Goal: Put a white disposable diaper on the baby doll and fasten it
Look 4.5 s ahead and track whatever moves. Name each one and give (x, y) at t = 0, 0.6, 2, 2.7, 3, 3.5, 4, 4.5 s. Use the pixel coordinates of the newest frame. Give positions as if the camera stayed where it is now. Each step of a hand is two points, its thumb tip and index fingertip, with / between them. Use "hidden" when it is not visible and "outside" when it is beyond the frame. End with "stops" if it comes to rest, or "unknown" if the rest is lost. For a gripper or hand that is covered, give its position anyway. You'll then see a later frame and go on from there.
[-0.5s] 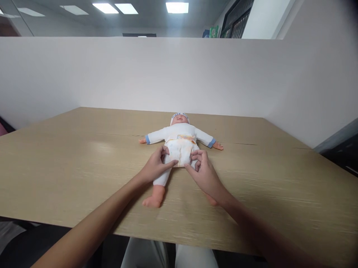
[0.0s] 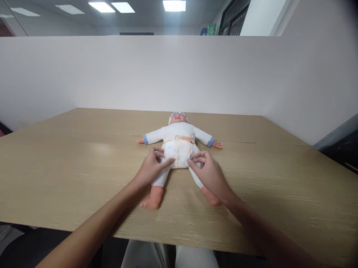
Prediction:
left hand: (174, 159)/(164, 153) (177, 160)/(175, 159) (172, 158)/(171, 153) (174, 161)/(174, 156) (170, 153)/(170, 158) (168, 152)/(165, 154) (165, 154)/(159, 151) (160, 151)/(165, 146)
right hand: (189, 160)/(195, 158) (186, 163)/(186, 163) (183, 162)/(186, 166) (183, 166)/(185, 164) (184, 162)/(188, 166) (185, 161)/(191, 165) (186, 162)/(194, 159) (199, 152)/(199, 144)

